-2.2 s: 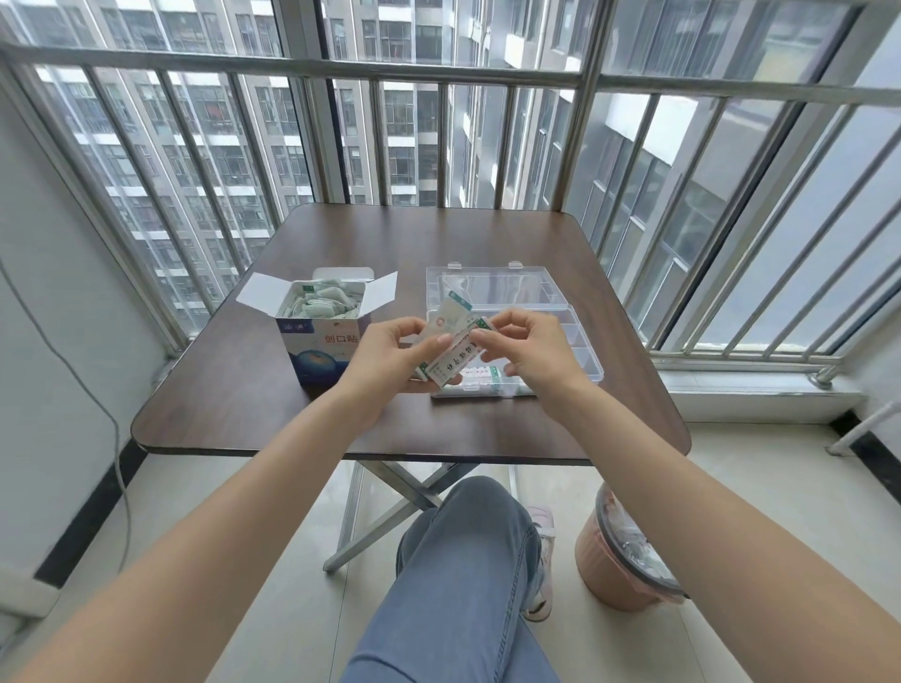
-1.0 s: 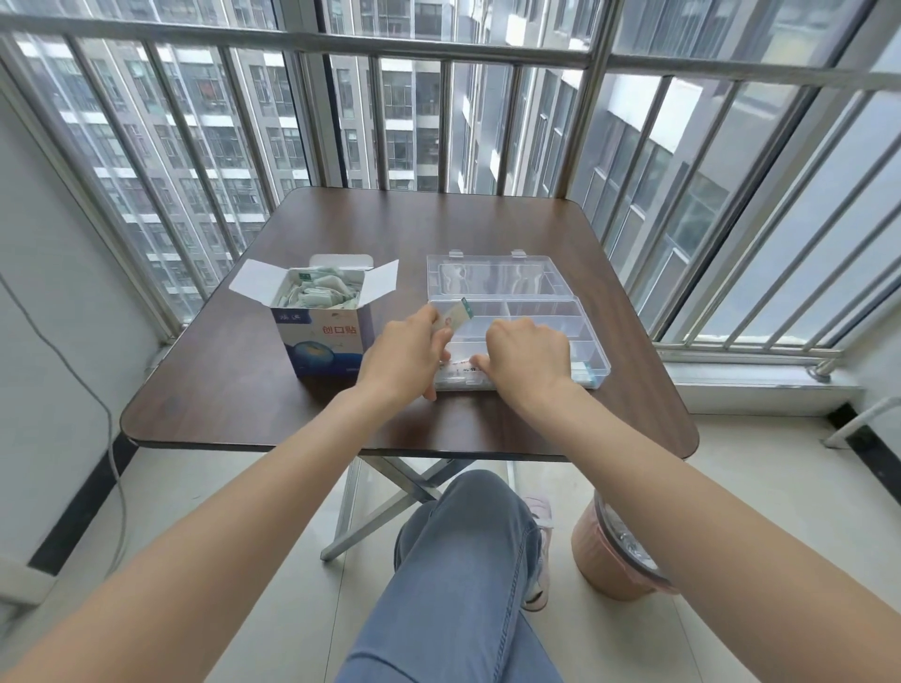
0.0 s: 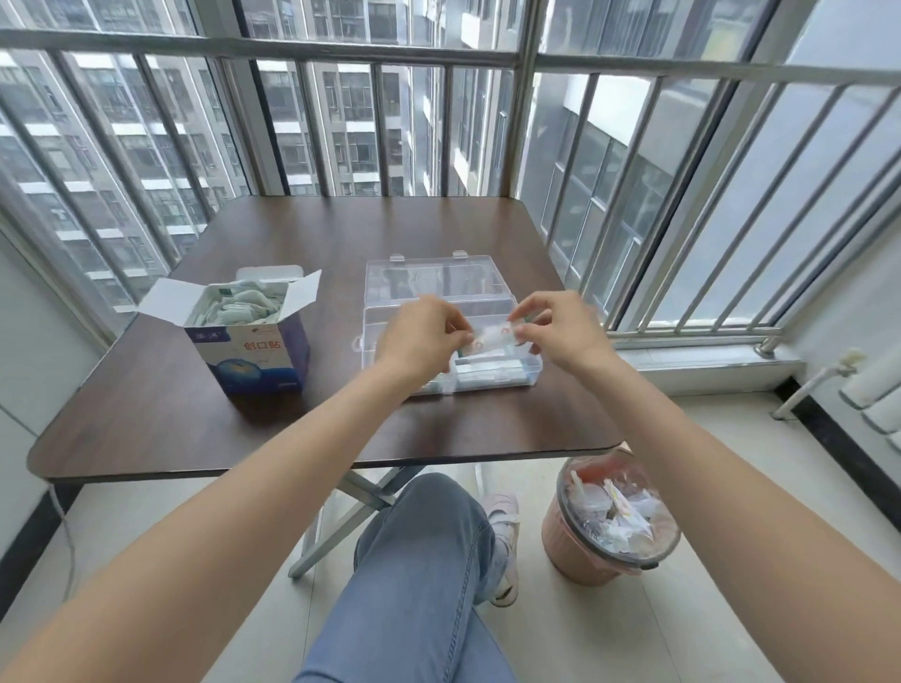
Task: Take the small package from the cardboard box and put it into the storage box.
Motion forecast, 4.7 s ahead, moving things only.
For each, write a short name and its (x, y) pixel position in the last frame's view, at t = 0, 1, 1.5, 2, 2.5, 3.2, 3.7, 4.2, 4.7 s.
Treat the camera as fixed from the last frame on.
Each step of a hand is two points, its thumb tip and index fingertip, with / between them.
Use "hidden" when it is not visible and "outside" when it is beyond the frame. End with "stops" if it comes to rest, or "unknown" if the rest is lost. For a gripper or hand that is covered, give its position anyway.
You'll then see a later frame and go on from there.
white and green bandage packet: (491, 339) (487, 352) (481, 355) (474, 358) stops
white and green bandage packet: hidden hidden hidden hidden hidden (249, 289) (255, 257) (342, 264) (405, 281)
left hand: (465, 333)/(471, 340) (467, 336)/(461, 339) (291, 298)/(273, 262) (250, 344)/(242, 283) (251, 343)/(240, 283) (247, 341)/(241, 284) (245, 342)/(246, 291) (325, 251)/(352, 266) (415, 300)/(419, 296)
right hand: (511, 331)/(508, 325) (507, 347)/(510, 342) (343, 278)/(331, 266) (259, 295)/(248, 297) (253, 296)/(253, 296) (248, 281)/(253, 278) (262, 246)/(258, 238) (344, 262)/(343, 246) (460, 282)/(457, 280)

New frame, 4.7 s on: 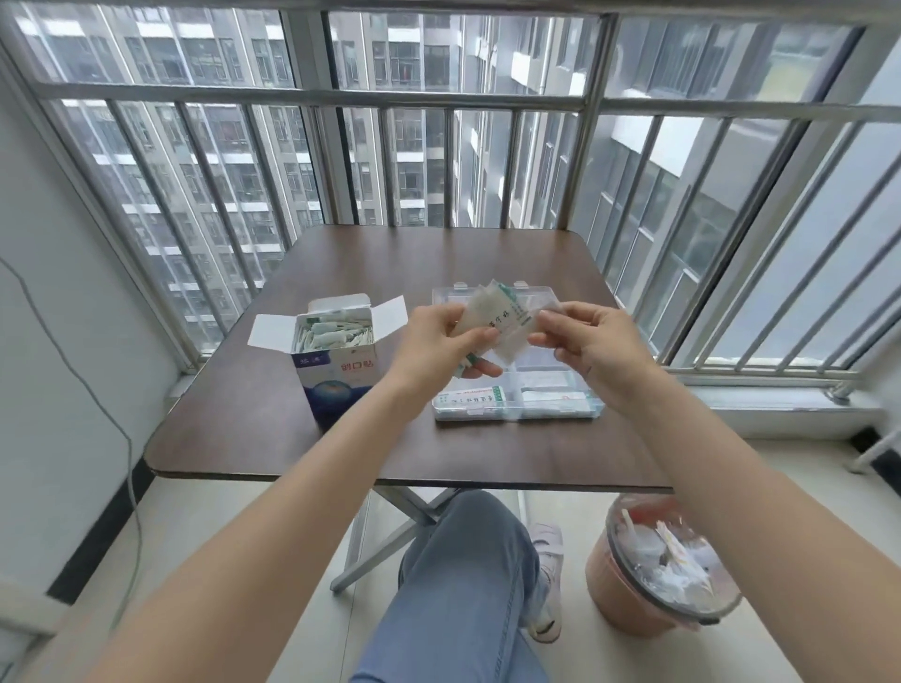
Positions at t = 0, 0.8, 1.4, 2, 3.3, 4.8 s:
white and green bandage packet: (521, 321) (474, 392) (464, 400) hidden hidden hidden
white and green bandage packet: (493, 317) (438, 351) (445, 359) (464, 391) (472, 400) (472, 400)
white and green bandage packet: (484, 313) (428, 345) (428, 346) (424, 334) (471, 359) (519, 359)
left hand: (494, 331)/(497, 327) (420, 358)/(420, 360) (435, 361)/(431, 363) (419, 343)/(421, 360) (470, 350)/(490, 354) (509, 355)/(520, 352)
right hand: (536, 316)/(533, 313) (485, 387)/(478, 381) (471, 374)/(464, 371) (492, 376)/(488, 377) (499, 355)/(500, 343) (554, 335)/(545, 362)

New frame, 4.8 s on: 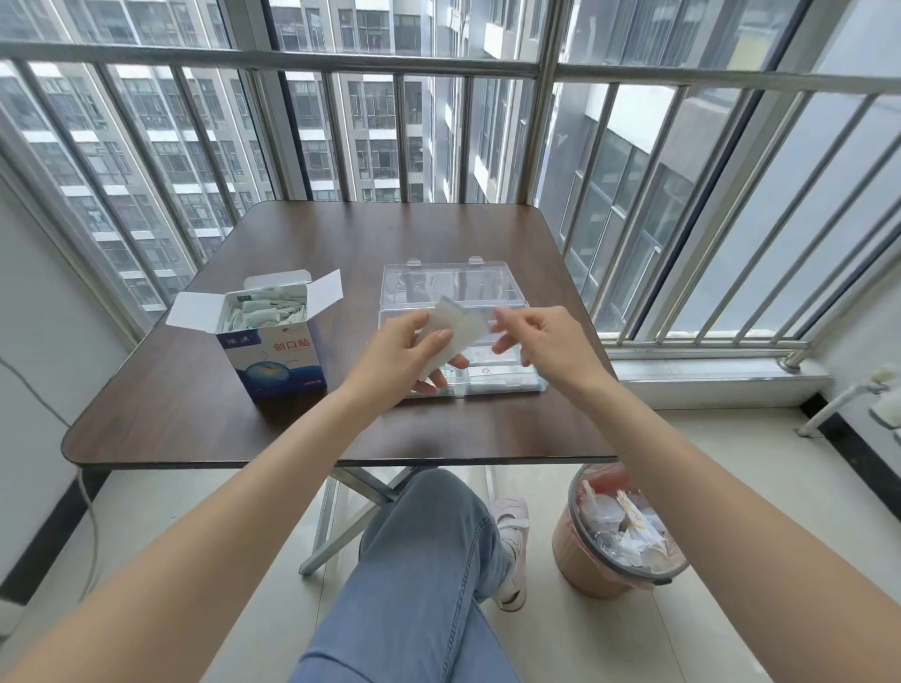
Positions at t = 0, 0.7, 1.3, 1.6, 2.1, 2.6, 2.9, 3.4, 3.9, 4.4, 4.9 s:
white and green bandage packet: (449, 331) (489, 336) (508, 357) (510, 367) (509, 366) (490, 364) (490, 364) (490, 364) (490, 364) (490, 364) hidden
white and green bandage packet: hidden hidden hidden hidden hidden hidden hidden hidden hidden (267, 284) (249, 286)
left hand: (447, 329)/(460, 326) (469, 335)/(470, 318) (482, 346)/(490, 346) (466, 353)/(477, 362) (455, 348)/(478, 346) (469, 331)/(460, 326) (325, 290)/(337, 274) (257, 349)/(252, 289) (252, 349)/(249, 287) (251, 350)/(246, 289) (250, 352)/(245, 295)
right hand: (493, 307)/(486, 335) (508, 336)/(502, 321) (523, 349)/(526, 351) (526, 358)/(529, 351) (539, 351)/(535, 349) (527, 329)/(528, 338) (410, 285)/(396, 284) (278, 282)/(279, 279) (260, 292)/(259, 293) (276, 280)/(277, 266) (245, 261)/(254, 264)

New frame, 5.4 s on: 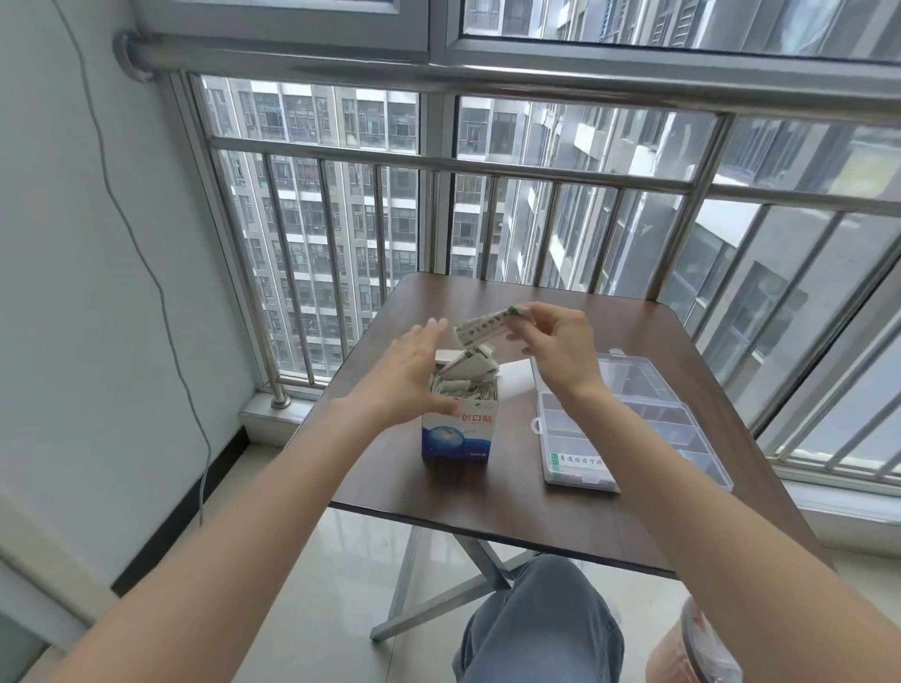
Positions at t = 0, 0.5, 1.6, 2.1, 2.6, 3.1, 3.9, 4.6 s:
white and green bandage packet: (489, 325) (563, 388) (590, 445) (596, 447) (578, 460) (583, 463) (598, 467) hidden
white and green bandage packet: hidden hidden (590, 418) (582, 405) (585, 418) (583, 422) (613, 425) (600, 469)
left hand: (462, 410)/(446, 319) (563, 375)/(557, 376) (587, 431)/(585, 423) (557, 408)/(559, 421) (558, 424)/(561, 427) (559, 430)/(559, 431) (584, 421)/(585, 426) (556, 416)/(564, 421)
right hand: (508, 316)/(499, 314) (576, 376)/(569, 364) (606, 428)/(626, 426) (612, 432)/(619, 436) (591, 447)/(605, 448) (623, 441)/(616, 444) (625, 403)/(621, 424) (593, 445)/(589, 439)

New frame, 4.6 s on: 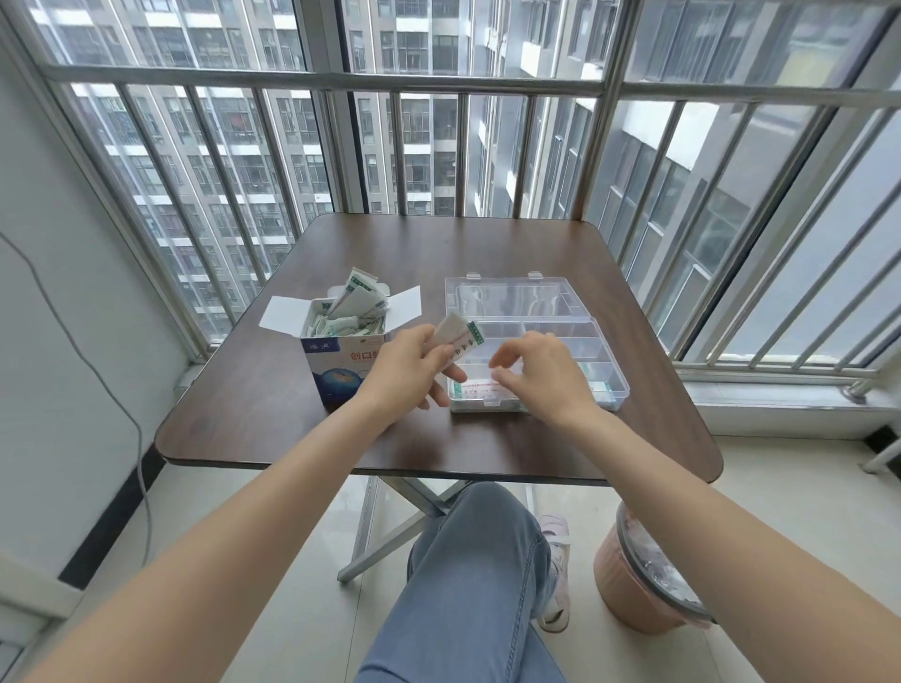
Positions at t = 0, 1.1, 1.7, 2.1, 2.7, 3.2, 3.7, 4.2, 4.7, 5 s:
white and green bandage packet: (458, 338) (491, 356) (487, 380) (486, 388) (485, 388) (485, 388) (485, 388) (485, 388) (485, 388) hidden
white and green bandage packet: hidden hidden hidden hidden hidden hidden hidden (496, 329) (495, 359) (480, 383)
bunch of bandage packets: (358, 294) (358, 294) (358, 294) (358, 294) (358, 294) (345, 298) (371, 266) (477, 329) (448, 326) (446, 328)
left hand: (448, 342)/(457, 347) (480, 347)/(480, 354) (474, 369)/(473, 370) (462, 367)/(474, 365) (450, 324)/(454, 307) (361, 349)/(342, 294) (388, 292)/(392, 242) (490, 320)/(492, 341) (456, 320)/(464, 328) (454, 320)/(462, 331)
right hand: (493, 367)/(490, 362) (498, 357)/(498, 346) (501, 369)/(502, 372) (511, 378)/(503, 381) (473, 320)/(471, 326) (357, 295)/(363, 281) (383, 263)/(375, 261) (516, 312)/(499, 300) (515, 361)/(514, 353) (498, 378)/(492, 372)

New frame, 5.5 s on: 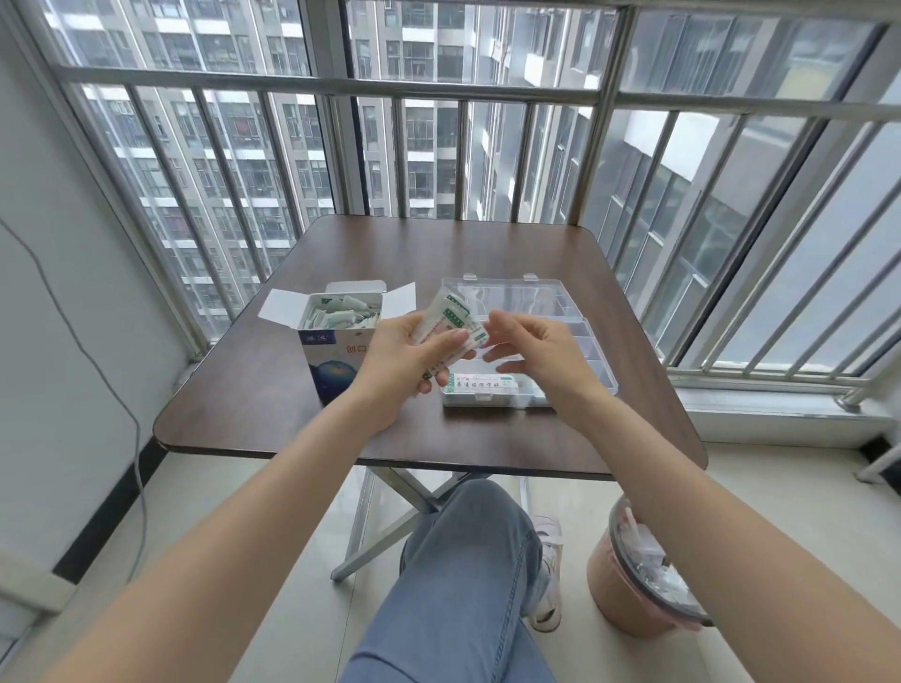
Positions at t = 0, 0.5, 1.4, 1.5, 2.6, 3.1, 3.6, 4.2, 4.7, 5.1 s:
white and green bandage packet: (462, 342) (489, 358) (543, 361) (560, 360) (559, 367) (564, 379) (564, 379) (564, 379) hidden hidden
white and green bandage packet: hidden hidden (503, 354) (509, 353) (513, 337) (514, 336) (532, 337) (558, 357) (556, 368) (556, 368)
bunch of bandage packets: (445, 321) (472, 320) (497, 314) (497, 313) (493, 309) (493, 309) (509, 306) (492, 306) (501, 308) (514, 321)
left hand: (464, 331)/(461, 331) (485, 327)/(491, 322) (511, 326)/(509, 315) (510, 325)/(506, 314) (499, 321)/(499, 320) (504, 319)/(504, 319) (526, 313)/(524, 315) (508, 307)/(501, 310) (521, 324)/(512, 313) (513, 311)/(527, 318)
right hand: (484, 319)/(478, 335) (493, 342)/(501, 335) (550, 350)/(552, 337) (568, 352)/(568, 343) (563, 349)/(562, 342) (548, 334)/(555, 348) (542, 326)/(546, 328) (566, 346)/(561, 345) (546, 321)/(543, 353) (525, 325)/(527, 318)

